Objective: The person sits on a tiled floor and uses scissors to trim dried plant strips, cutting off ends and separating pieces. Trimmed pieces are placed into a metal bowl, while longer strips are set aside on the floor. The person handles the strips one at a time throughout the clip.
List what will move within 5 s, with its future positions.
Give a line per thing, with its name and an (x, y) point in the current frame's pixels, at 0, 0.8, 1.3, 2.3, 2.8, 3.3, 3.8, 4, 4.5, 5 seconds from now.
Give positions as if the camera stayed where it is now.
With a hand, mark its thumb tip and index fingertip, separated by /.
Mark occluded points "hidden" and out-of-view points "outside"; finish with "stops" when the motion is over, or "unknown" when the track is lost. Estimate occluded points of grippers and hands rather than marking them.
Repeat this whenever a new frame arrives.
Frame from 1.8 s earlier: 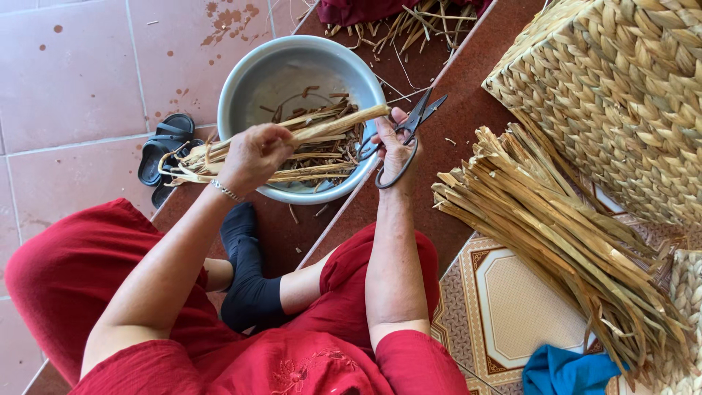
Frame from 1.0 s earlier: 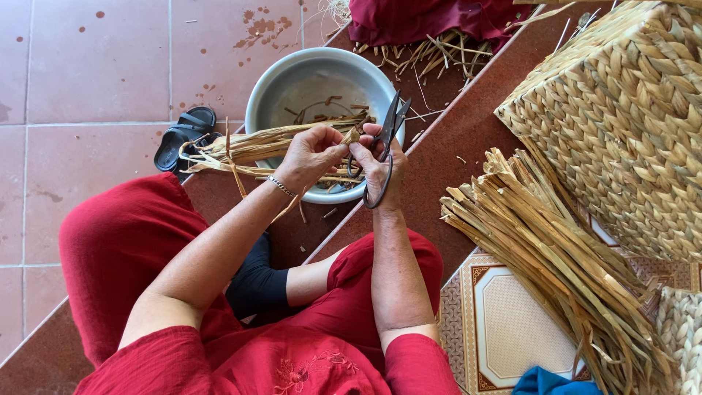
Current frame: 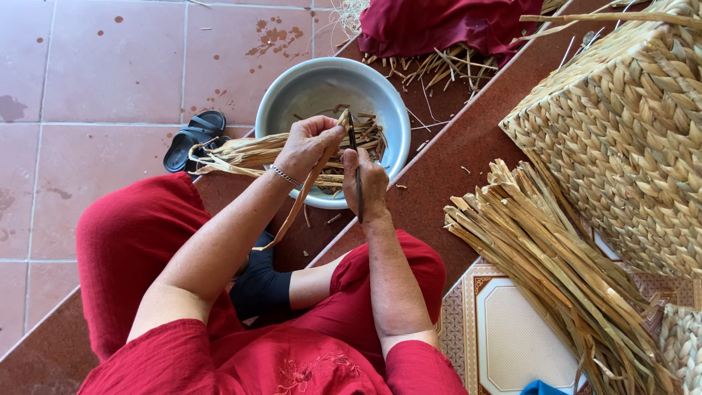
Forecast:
black metal scissors: (355, 162) (388, 153) (411, 154) (372, 158) (371, 155) (368, 154) (366, 157) (366, 157) (364, 157) (390, 153)
dried plant strip: (303, 193) (252, 184) (271, 92) (242, 153) (244, 156) (248, 158) (275, 116) (276, 120) (264, 137) (313, 120)
left hand: (341, 128)/(343, 131) (352, 151)/(355, 139) (332, 130)/(323, 115) (319, 114)/(323, 106) (337, 131)/(336, 122) (336, 127)/(335, 119) (346, 118)/(345, 111) (347, 126)/(348, 118) (342, 119)/(341, 116) (314, 139)/(306, 134)
right hand: (351, 153)/(347, 158) (381, 143)/(367, 146) (395, 139)/(394, 139) (366, 149)/(363, 136) (375, 148)/(354, 153) (364, 146)/(354, 163) (370, 148)/(348, 155) (370, 149)/(348, 158) (351, 153)/(351, 166) (363, 155)/(373, 153)

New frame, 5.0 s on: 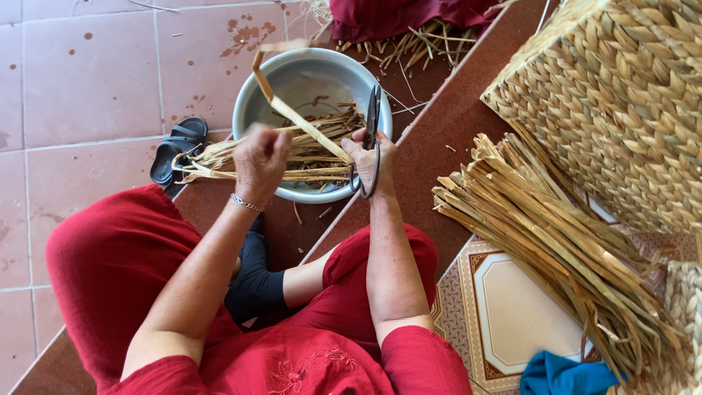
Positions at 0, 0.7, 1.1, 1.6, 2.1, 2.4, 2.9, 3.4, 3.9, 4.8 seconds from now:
black metal scissors: (370, 137) (369, 151) (370, 153) (365, 150) (378, 153) (390, 146) (395, 139) (355, 137) (347, 142) (317, 160)
dried plant strip: (287, 112) (380, 64) (582, 237) (589, 234) hidden hidden hidden hidden hidden hidden
dried plant strip: hidden hidden hidden hidden hidden hidden (253, 168) (226, 162) (224, 191) (191, 189)
left hand: (290, 131)/(282, 127) (394, 114)/(402, 97) (505, 211)/(539, 204) (502, 205)/(539, 184) (339, 94)/(346, 86) (305, 161)/(303, 158) (320, 154)/(313, 151) (315, 157)/(318, 151) (316, 160)/(315, 154) (298, 126)/(302, 127)
right hand: (343, 142)/(353, 139) (354, 134)/(351, 139) (356, 136)/(352, 142) (350, 136)/(347, 141) (362, 147)/(374, 141) (375, 137)/(386, 134) (383, 128)/(385, 129) (333, 149)/(342, 127) (322, 150)/(332, 138) (312, 153)/(305, 149)

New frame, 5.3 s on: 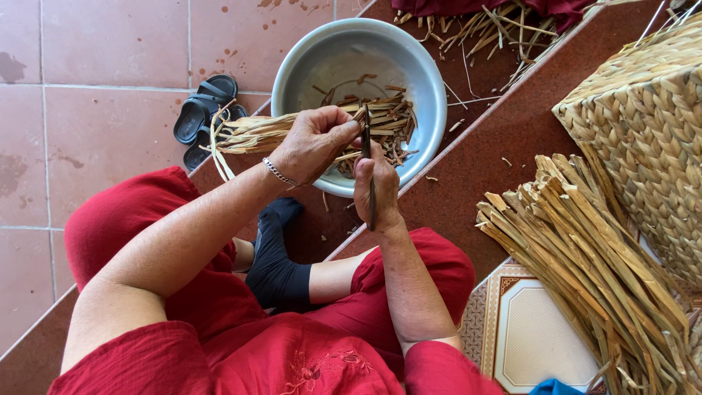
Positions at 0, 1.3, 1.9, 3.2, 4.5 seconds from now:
black metal scissors: (369, 162) (460, 133) (516, 142) (415, 143) (506, 178)
dried plant strip: (226, 172) (297, 61) (328, 164) (330, 113) (381, 151)
left hand: (355, 126)/(357, 132) (231, 6)/(242, 9) (275, 36)/(286, 33) (336, 113)/(341, 110) (339, 164)/(339, 159)
right hand: (367, 159)/(355, 143) (459, 112)/(452, 118) (505, 126)/(506, 128) (430, 136)/(399, 117) (532, 152)/(518, 163)

